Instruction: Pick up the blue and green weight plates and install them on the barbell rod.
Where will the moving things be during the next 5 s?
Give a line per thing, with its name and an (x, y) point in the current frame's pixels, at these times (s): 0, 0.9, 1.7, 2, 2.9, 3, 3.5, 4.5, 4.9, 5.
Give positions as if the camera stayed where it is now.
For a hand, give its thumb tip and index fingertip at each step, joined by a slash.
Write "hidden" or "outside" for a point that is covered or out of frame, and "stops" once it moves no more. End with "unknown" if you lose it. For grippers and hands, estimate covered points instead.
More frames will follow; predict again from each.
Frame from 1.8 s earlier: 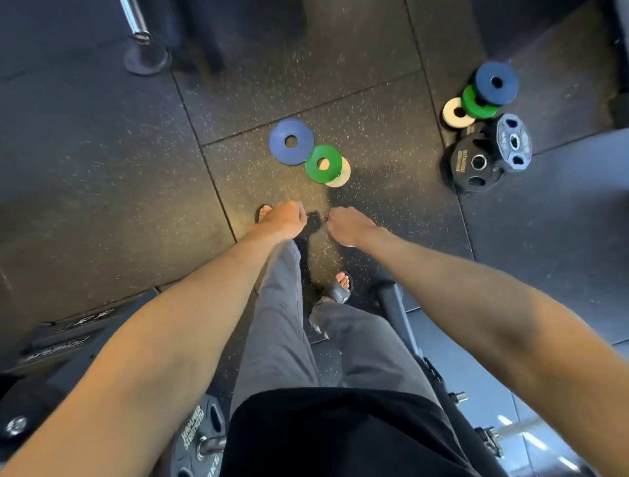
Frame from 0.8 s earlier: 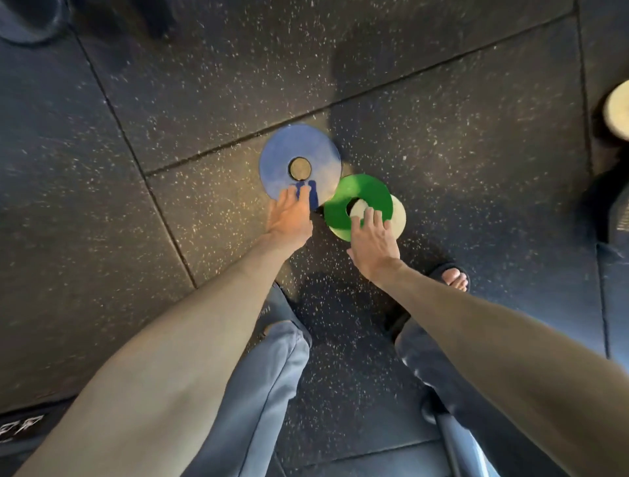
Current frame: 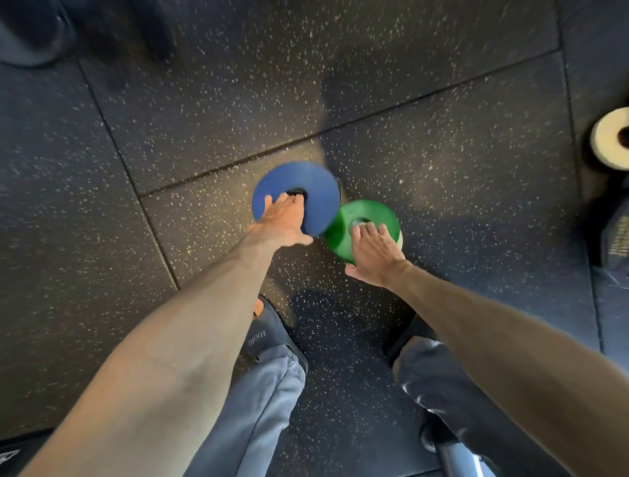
blue weight plate: (297, 199) hidden hidden hidden hidden hidden hidden outside outside outside
green weight plate: (363, 229) hidden hidden hidden hidden hidden hidden outside outside outside

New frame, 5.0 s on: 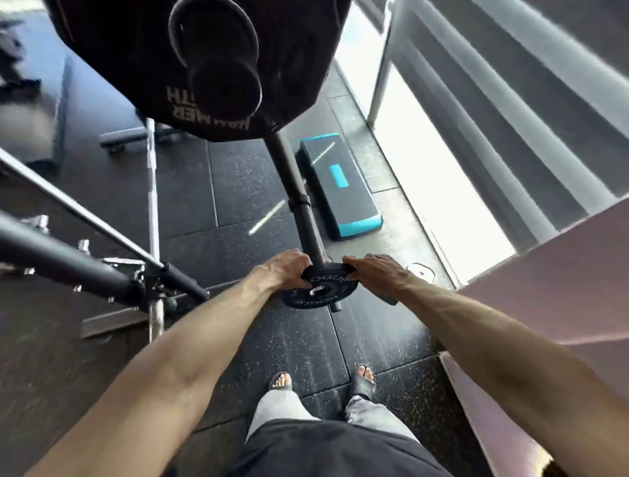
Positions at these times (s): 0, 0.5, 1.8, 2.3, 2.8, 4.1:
blue weight plate: (320, 285) (323, 279) (308, 215) (301, 214) stops
green weight plate: (383, 291) (382, 271) (358, 230) (372, 264) (332, 296) (304, 221)
left hand: (311, 285)/(304, 280) (315, 280)/(313, 277) (302, 212)/(291, 188) (348, 256)/(337, 250) (318, 287)/(305, 282) (290, 228)/(278, 219)
right hand: (346, 271)/(348, 270) (347, 259)/(348, 252) (347, 210)/(345, 195) (363, 244)/(364, 244) (332, 275)/(335, 273) (315, 221)/(320, 210)

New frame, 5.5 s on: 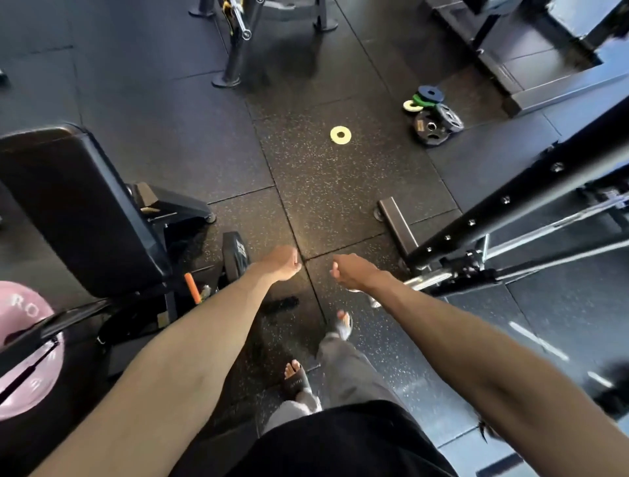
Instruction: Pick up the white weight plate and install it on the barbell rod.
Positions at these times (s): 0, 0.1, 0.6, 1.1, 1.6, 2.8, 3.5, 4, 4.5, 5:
small white weight plate: (340, 135) (340, 135) (340, 135) (340, 135) (340, 135) (340, 136) (362, 101) (402, 39) (400, 67) (386, 163)
left hand: (298, 261)/(290, 267) (297, 247)/(289, 253) (315, 152)/(309, 159) (326, 90)/(322, 95) (339, 73)/(335, 78) (339, 133)/(333, 128) (360, 95)/(355, 92) (403, 32)/(394, 32) (399, 69)/(392, 54) (416, 158)/(394, 142)
right hand: (336, 267)/(339, 271) (334, 250)/(337, 256) (341, 161)/(342, 169) (352, 99)/(351, 107) (359, 83)/(357, 90) (344, 135)/(354, 135) (368, 97)/(376, 103) (413, 33)/(416, 45) (401, 64)/(402, 65) (378, 172)/(373, 173)

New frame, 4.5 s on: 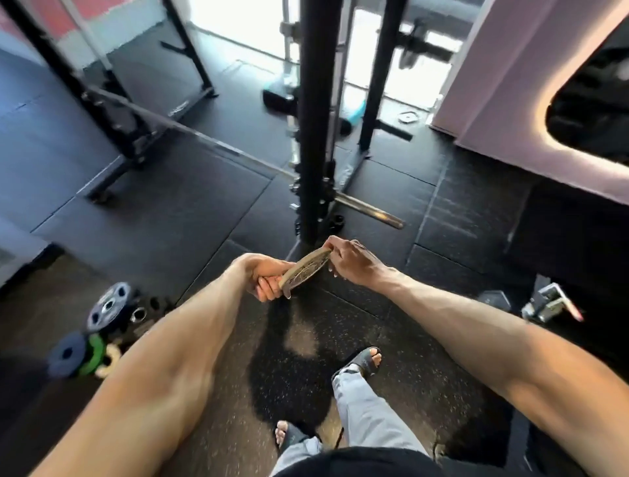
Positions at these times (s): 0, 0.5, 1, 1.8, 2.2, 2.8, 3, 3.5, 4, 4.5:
small white weight plate: (306, 269) (420, 212) (480, 158) (515, 98) (499, 76) (465, 57) (457, 56) (443, 50) (440, 28) hidden
left hand: (301, 273)/(286, 294) (409, 187)/(402, 216) (479, 142)/(459, 151) (512, 85)/(496, 98) (494, 70)/(487, 78) (463, 54)/(460, 58) (456, 54)/(453, 60) (438, 55)/(439, 61) (430, 53)/(423, 61) (469, 147)/(469, 156)
right hand: (333, 252)/(325, 255) (445, 204)/(446, 209) (501, 151)/(499, 162) (534, 87)/(533, 100) (513, 67)/(513, 76) (477, 51)/(474, 54) (468, 50)/(466, 53) (449, 41)/(448, 46) (440, 24)/(435, 24) (459, 124)/(454, 129)

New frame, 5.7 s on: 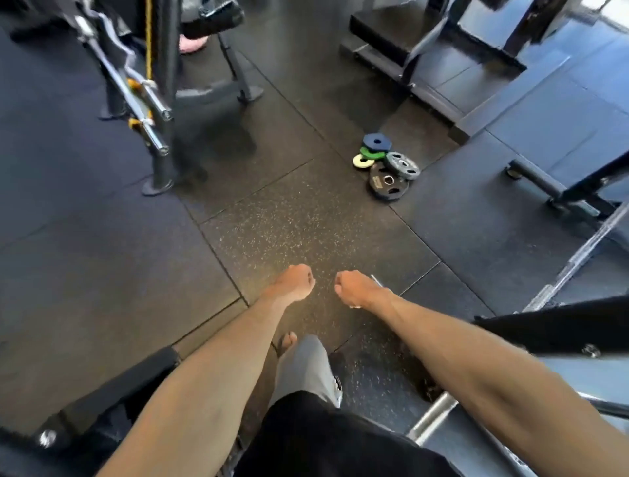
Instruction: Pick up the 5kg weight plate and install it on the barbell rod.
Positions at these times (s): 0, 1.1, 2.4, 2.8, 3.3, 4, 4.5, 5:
black 5kg weight plate: (388, 180) (388, 180) (388, 182) (393, 176) (392, 159) outside outside outside
left hand: (311, 273)/(309, 282) (385, 103)/(380, 108) (381, 171)/(377, 168) (380, 168)/(376, 167) (380, 149)/(374, 151) outside outside outside
right hand: (339, 281)/(340, 283) (405, 111)/(401, 119) (393, 195)/(398, 203) (400, 189)/(401, 194) (403, 174)/(403, 182) outside outside outside

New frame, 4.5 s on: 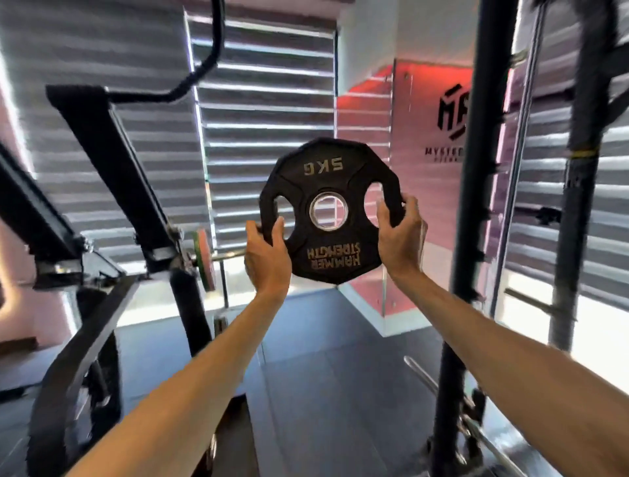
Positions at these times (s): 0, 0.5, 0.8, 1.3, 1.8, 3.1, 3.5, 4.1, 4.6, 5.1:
black 5kg weight plate: (329, 211) (349, 167) (352, 181) (361, 177) (395, 189) (498, 209) (510, 213) (532, 217) (548, 219) (556, 216)
left hand: (277, 217)/(271, 231) (316, 171)/(311, 184) (329, 184)/(325, 193) (344, 180)/(342, 184) (382, 192)/(381, 195) (494, 207)/(497, 209) (509, 208)/(512, 211) (531, 214)/(537, 215) (542, 218)/(549, 223) (479, 264)/(480, 263)
right hand: (385, 201)/(393, 201) (385, 157)/(385, 154) (380, 173)/(382, 166) (377, 173)/(382, 173) (405, 183)/(411, 184) (491, 202)/(494, 203) (499, 205)/(502, 207) (517, 208)/(520, 212) (526, 213)/(526, 219) (472, 261)/(462, 263)

